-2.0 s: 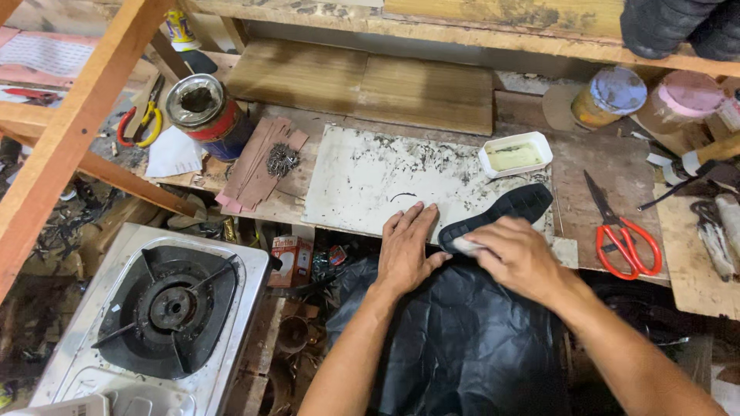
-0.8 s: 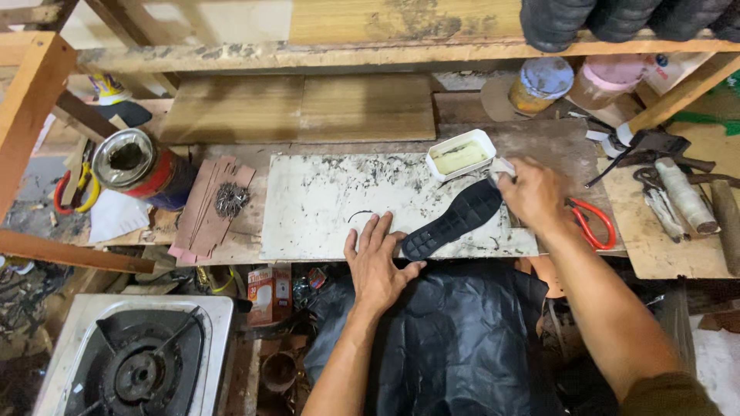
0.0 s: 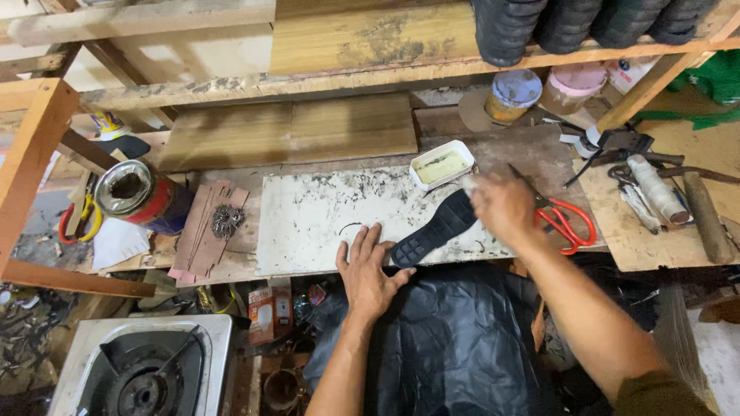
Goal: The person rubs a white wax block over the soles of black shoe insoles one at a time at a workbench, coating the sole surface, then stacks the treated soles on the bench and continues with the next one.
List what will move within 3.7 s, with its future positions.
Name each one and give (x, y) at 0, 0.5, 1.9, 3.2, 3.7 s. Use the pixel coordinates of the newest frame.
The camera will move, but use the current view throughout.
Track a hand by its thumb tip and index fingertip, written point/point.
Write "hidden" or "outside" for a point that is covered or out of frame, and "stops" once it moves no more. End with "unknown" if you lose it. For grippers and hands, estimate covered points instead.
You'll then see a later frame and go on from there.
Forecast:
white wax block: (469, 184) (442, 246) outside outside outside
black shoe sole: (437, 229) (440, 232) outside hidden hidden
left hand: (412, 275)/(393, 246) (413, 281)/(394, 251) outside/(473, 399) outside/(495, 404) (503, 413)/(499, 370)
right hand: (476, 193)/(471, 180) (452, 246)/(445, 234) outside outside outside

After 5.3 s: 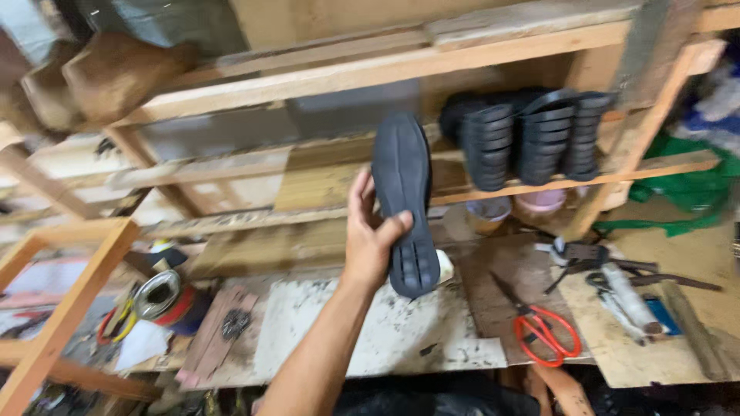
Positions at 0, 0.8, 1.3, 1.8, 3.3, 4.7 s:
white wax block: hidden outside outside outside outside (499, 383)
stack of black shoe soles: (405, 202) (249, 331) (239, 336) (256, 330) (233, 348) (223, 347)
left hand: (406, 218)/(367, 170) (242, 322)/(240, 298) (220, 330)/(217, 321) (255, 332)/(243, 324) (240, 347)/(218, 317) (369, 389)/(367, 379)
right hand: (505, 413)/(521, 368) outside/(485, 383) outside/(496, 399) outside/(492, 412) outside/(487, 411) (508, 390)/(512, 369)

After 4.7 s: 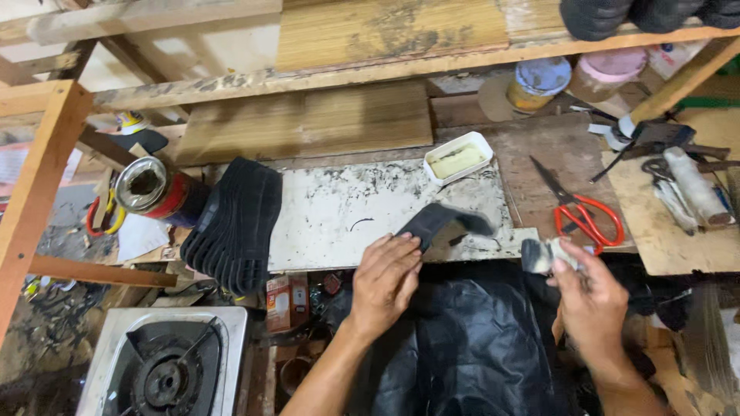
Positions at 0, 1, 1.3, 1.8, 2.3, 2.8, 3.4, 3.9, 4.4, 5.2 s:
white wax block: (546, 257) (452, 225) (519, 174) (468, 145) (499, 180) (447, 233) (521, 203) (462, 248) (436, 231) (444, 263)
black shoe sole: (437, 222) (443, 245) (455, 234) (459, 220) (453, 226) (463, 226) (465, 225) (470, 222) (470, 213) (468, 215)
left hand: (418, 264)/(418, 254) (418, 297)/(403, 259) (426, 285)/(408, 249) (425, 279)/(409, 239) (424, 280)/(410, 245) (429, 283)/(414, 247) (433, 282)/(417, 247) (433, 279)/(419, 244) (428, 272)/(403, 220) (430, 269)/(408, 219)
right hand: (558, 263)/(562, 244) (457, 234)/(456, 221) (519, 184)/(524, 171) (473, 150)/(471, 135) (501, 189)/(504, 175) (458, 237)/(451, 223) (526, 210)/(528, 205) (470, 252)/(468, 236) (443, 238)/(436, 225) (466, 263)/(443, 254)

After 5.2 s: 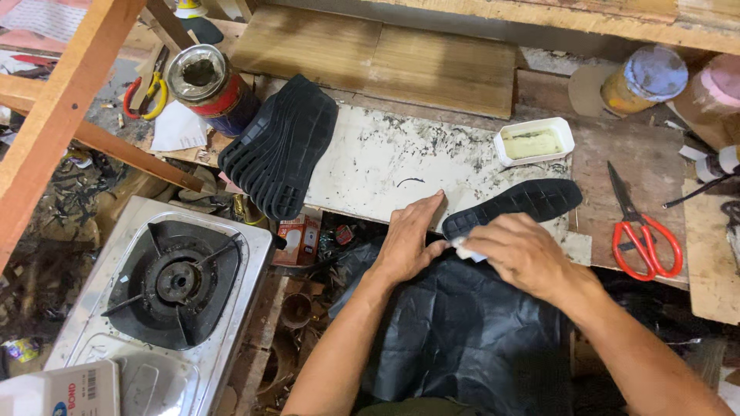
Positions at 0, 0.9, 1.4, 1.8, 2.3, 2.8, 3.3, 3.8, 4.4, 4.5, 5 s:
white wax block: (467, 248) (462, 238) (567, 198) (536, 265) (524, 292) (523, 287) (526, 285) (520, 278) (538, 283) (564, 275) (576, 183)
black shoe sole: (510, 206) (508, 226) (501, 238) (505, 241) (471, 145) (481, 83) stops
black shoe sole: hidden hidden hidden hidden hidden hidden hidden hidden (420, 182) (476, 193) (504, 210)
left hand: (446, 250)/(440, 193) (452, 287)/(419, 234) (430, 275)/(423, 248) (436, 282)/(433, 250) (428, 176)/(416, 145) (461, 125)/(461, 113) (452, 158)/(446, 140) (315, 208)/(295, 170) (397, 221)/(389, 198) (432, 239)/(429, 216) (445, 252)/(441, 212)
right hand: (490, 255)/(470, 238) (475, 244)/(470, 231) (567, 206)/(569, 194) (542, 275)/(544, 259) (525, 299)/(527, 289) (522, 292)/(529, 281) (526, 290)/(533, 278) (519, 283)/(526, 272) (538, 289)/(540, 277) (564, 283)/(565, 271) (576, 188)/(585, 177)

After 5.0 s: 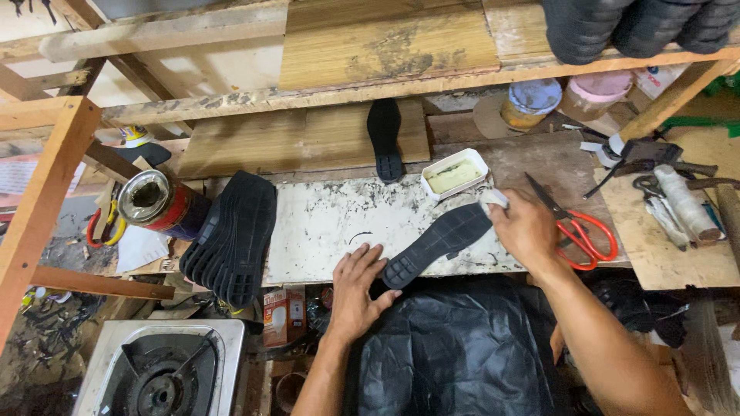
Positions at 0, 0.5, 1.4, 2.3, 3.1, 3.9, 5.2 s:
white wax block: (494, 200) (467, 205) (464, 228) (423, 277) (447, 234) (448, 224) (502, 213)
black shoe sole: (436, 243) (428, 246) (445, 238) (447, 225) (444, 226) (456, 219) (442, 246)
left hand: (397, 296)/(383, 259) (398, 295)/(384, 260) (415, 290)/(398, 255) (410, 280)/(383, 235) (422, 280)/(398, 247) (420, 279)/(396, 245) (419, 300)/(396, 268)
right hand: (494, 205)/(499, 192) (473, 214)/(470, 200) (462, 239)/(461, 224) (452, 276)/(419, 274) (443, 242)/(442, 230) (450, 230)/(447, 215) (505, 221)/(503, 210)

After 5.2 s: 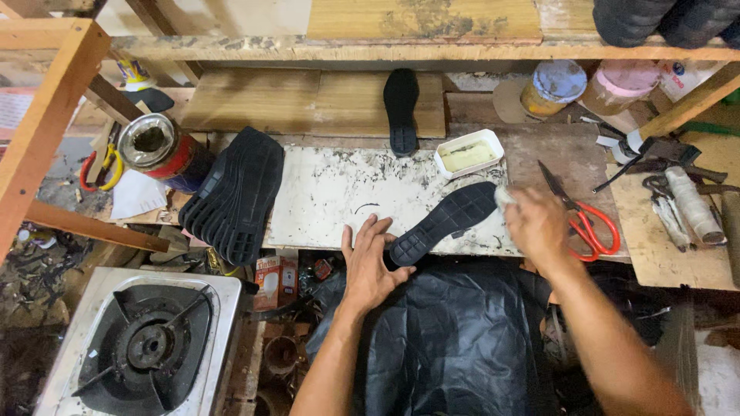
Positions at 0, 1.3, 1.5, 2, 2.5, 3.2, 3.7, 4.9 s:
white wax block: (504, 196) (462, 301) (458, 300) (458, 294) (458, 296) (463, 299) (459, 294) (478, 283)
black shoe sole: (442, 223) (385, 208) (350, 136) (369, 108) (367, 114) stops
left hand: (412, 274)/(393, 241) (351, 247)/(344, 221) (337, 174)/(324, 156) (362, 144)/(351, 136) (391, 173)/(388, 165) (543, 398)/(560, 370) (536, 364)/(574, 337) (406, 268)/(405, 247)
right hand: (507, 205)/(506, 194) (467, 309)/(469, 294) (464, 307)/(464, 292) (463, 301)/(464, 287) (464, 302)/(465, 288) (466, 306)/(468, 293) (458, 299)/(461, 286) (478, 290)/(481, 280)

